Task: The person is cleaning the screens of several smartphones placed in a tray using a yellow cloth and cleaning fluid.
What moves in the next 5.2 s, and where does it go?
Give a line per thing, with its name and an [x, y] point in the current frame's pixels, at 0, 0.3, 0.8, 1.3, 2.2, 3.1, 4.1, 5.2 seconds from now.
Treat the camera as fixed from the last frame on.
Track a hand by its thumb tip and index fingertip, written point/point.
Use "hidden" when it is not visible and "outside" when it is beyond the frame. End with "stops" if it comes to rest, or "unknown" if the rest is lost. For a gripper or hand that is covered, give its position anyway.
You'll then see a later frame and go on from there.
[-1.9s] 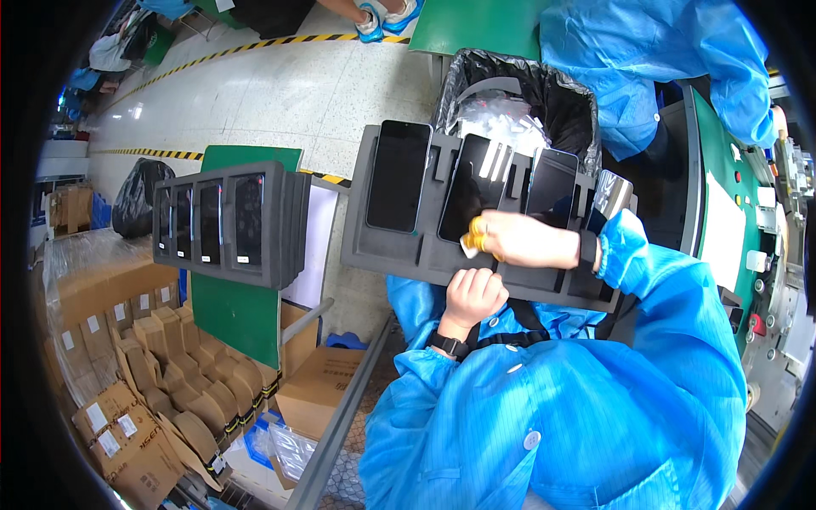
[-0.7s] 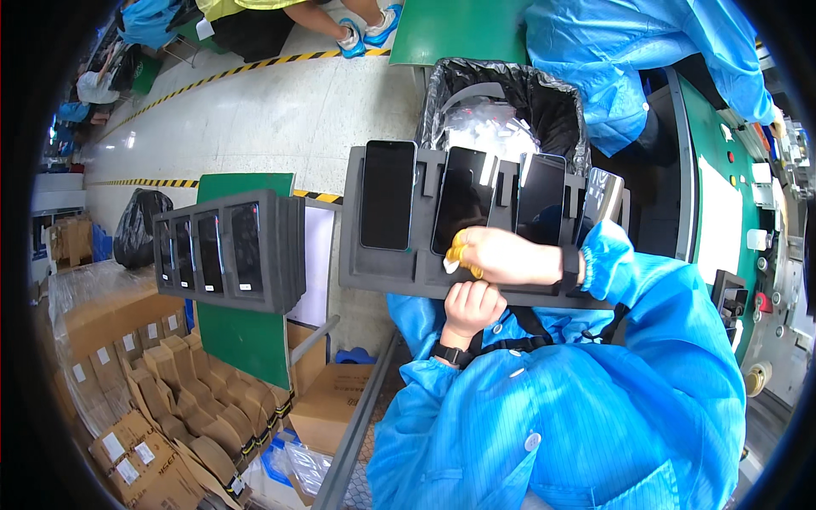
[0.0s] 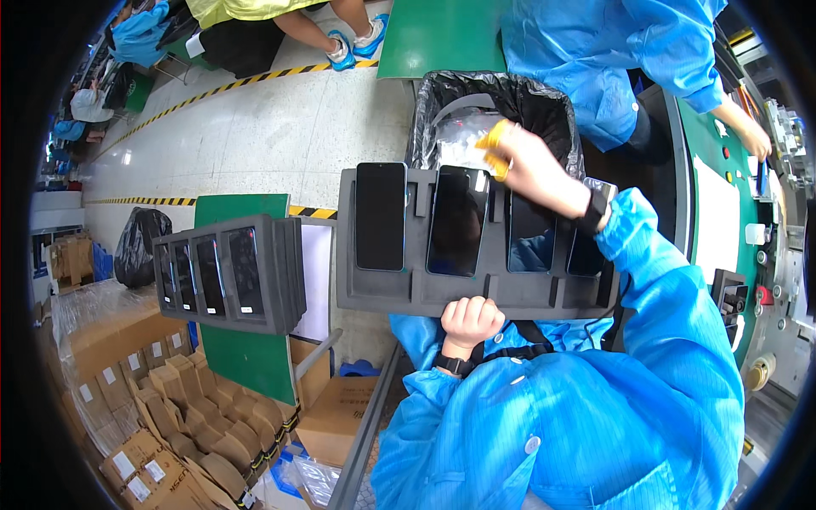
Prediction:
black foam phone tray: [479, 245] [478, 245] [470, 244] [457, 243] stops
small white wiping cloth: [483, 143] [477, 133] [406, 220] [384, 187] [376, 166] [361, 178] [393, 153] [384, 240]
left hand: [490, 304]/[489, 305] [491, 305]/[488, 306] [503, 306]/[495, 304] stops
right hand: [490, 161]/[482, 147] [484, 151]/[476, 137] [424, 219]/[412, 212] [399, 197]/[388, 187] [392, 174]/[383, 167] [376, 185]/[365, 175] [406, 160]/[404, 148] [404, 237]/[394, 232]

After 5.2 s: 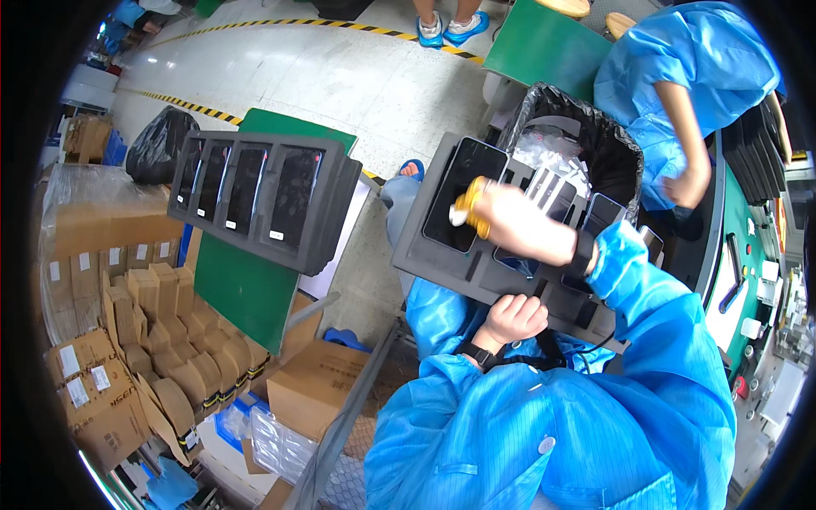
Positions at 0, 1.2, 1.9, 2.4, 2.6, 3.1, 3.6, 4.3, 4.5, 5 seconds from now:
black foam phone tray: [520, 242] [526, 242] [563, 259] [659, 357] [646, 400] [644, 403] [681, 398] stops
small white wiping cloth: [458, 214] [557, 192] [623, 306] [632, 438] [583, 477] [565, 476] [640, 452] hidden hidden hidden
black smartphone: hidden hidden hidden hidden [585, 306] [585, 306] [585, 306] [568, 271] [582, 260] [595, 247]
black smartphone: hidden hidden hidden hidden [617, 322] [617, 322] [617, 322] [598, 288] [607, 286] [617, 274]
left hand: [541, 311]/[534, 312] [541, 307]/[535, 309] [394, 229]/[379, 223] [606, 211]/[611, 194] [680, 281]/[685, 269] [696, 321]/[697, 309] [666, 278]/[667, 272] [552, 273]/[543, 250] [558, 256]/[553, 240] [527, 250]/[508, 204]
right hand: [478, 219]/[470, 210] [574, 200]/[562, 175] [623, 307]/[619, 300] [625, 444]/[631, 438] [581, 478]/[585, 474] [566, 481]/[568, 477] [644, 447]/[649, 437] [597, 292]/[617, 277] [612, 289]/[623, 275] [623, 276]/[638, 262]

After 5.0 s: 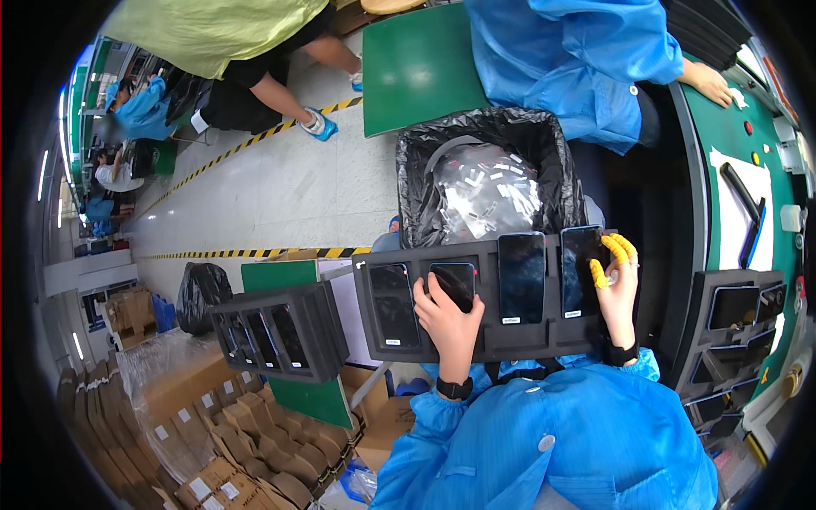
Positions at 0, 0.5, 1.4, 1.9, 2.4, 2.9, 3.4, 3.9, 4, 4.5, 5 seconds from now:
small white wiping cloth: hidden hidden hidden hidden hidden hidden [584, 369] [643, 364] [634, 360] [620, 368] [698, 372]
clear protective films: hidden hidden hidden hidden hidden [543, 309] [575, 374] [505, 181] [520, 178] hidden hidden
left hand: [474, 296]/[429, 272] [417, 297]/[369, 290] [359, 340]/[359, 331] [464, 405]/[473, 399] [532, 249]/[537, 246] [513, 328]/[528, 317] [542, 414]/[561, 400] [497, 177]/[505, 163] [500, 177]/[506, 167] [605, 378]/[615, 365] [646, 379]/[644, 372]
right hand: [596, 264]/[605, 242] [584, 259]/[590, 237] [458, 319]/[455, 311] [488, 394]/[486, 381] [603, 240]/[608, 228] [586, 301]/[591, 294] [565, 407]/[569, 396] [665, 364]/[652, 325] [648, 369]/[643, 316] [612, 375]/[626, 333] [711, 374]/[718, 353]

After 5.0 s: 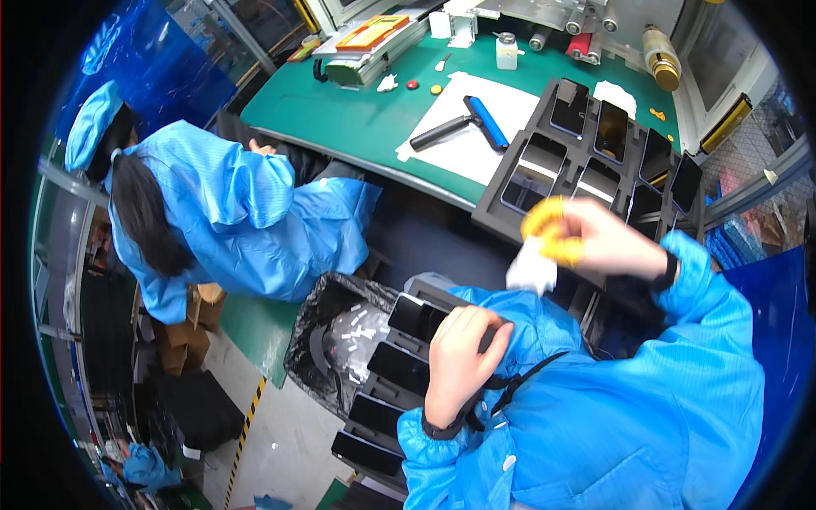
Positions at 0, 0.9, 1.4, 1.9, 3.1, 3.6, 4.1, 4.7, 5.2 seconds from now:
small white wiping cloth: [530, 268] [502, 43] [514, 40] [483, 216] [403, 472] [429, 425] [437, 396] [433, 392] [446, 388]
left hand: [506, 329]/[494, 331] [454, 344]/[450, 349] [461, 360]/[455, 361] [467, 369]/[461, 368] [417, 474]/[401, 478] [434, 435]/[420, 436] [441, 404]/[426, 401] [432, 396]/[418, 394] [447, 394]/[436, 393]
right hand: [541, 251]/[525, 236] [512, 45]/[506, 38] [521, 40]/[515, 34] [485, 196]/[468, 192] [416, 473]/[402, 472] [443, 426]/[420, 422] [442, 402]/[433, 400] [439, 395]/[427, 390] [456, 393]/[441, 384]

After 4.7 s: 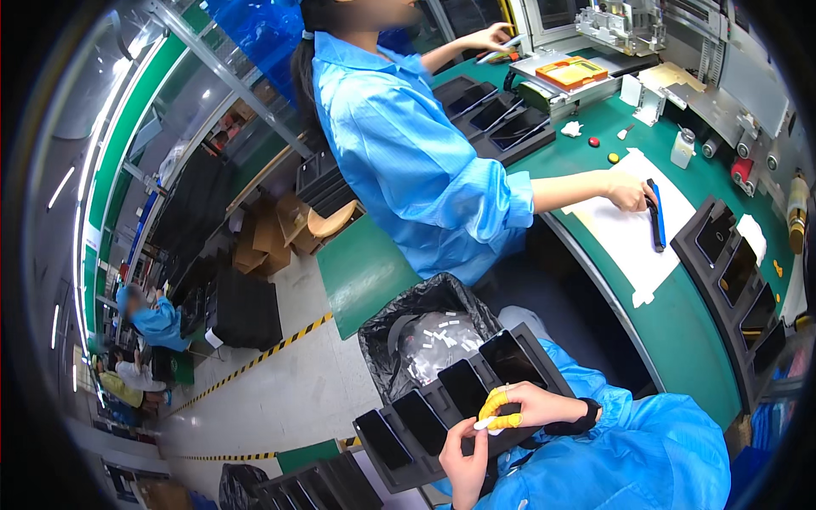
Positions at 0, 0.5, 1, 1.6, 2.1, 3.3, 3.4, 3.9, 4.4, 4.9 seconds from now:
small white wiping cloth: [487, 425] [500, 428] [518, 440] [535, 389] [541, 393] [552, 390] [548, 397] [544, 402] [542, 381] [486, 339]
left hand: [484, 427]/[474, 420] [496, 432]/[488, 427] [512, 443]/[505, 438] [563, 469]/[579, 451] outside [511, 411]/[509, 419] [511, 411]/[509, 419] [514, 423]/[512, 416] [522, 420]/[522, 416] [527, 418]/[526, 416]
right hand: [490, 430]/[483, 421] [505, 436]/[498, 422] [522, 445]/[515, 434] [540, 390]/[534, 382] [544, 393]/[538, 385] [555, 392]/[553, 381] [552, 399]/[550, 387] [547, 402]/[545, 393] [553, 385]/[544, 378] [505, 340]/[495, 334]

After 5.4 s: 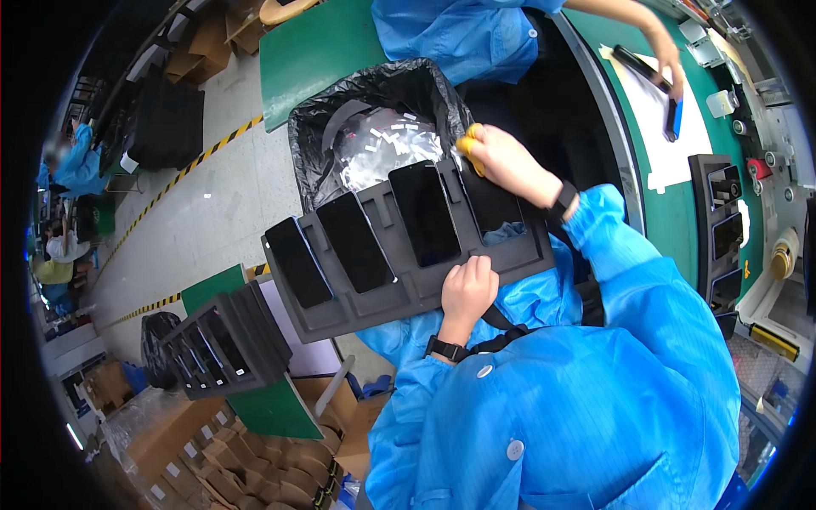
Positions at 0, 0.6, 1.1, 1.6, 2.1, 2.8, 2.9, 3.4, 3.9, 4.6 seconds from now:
small white wiping cloth: [456, 153] [478, 225] [489, 248] [484, 240] [479, 226] [500, 173] [492, 160] [485, 159] [483, 171] [466, 190]
right hand: [475, 164]/[465, 153] [496, 238]/[483, 228] [503, 257]/[490, 251] [497, 249]/[486, 237] [498, 232]/[483, 223] [513, 182]/[501, 172] [510, 167]/[500, 159] [502, 173]/[491, 161] [502, 185]/[487, 167] [483, 207]/[470, 195]

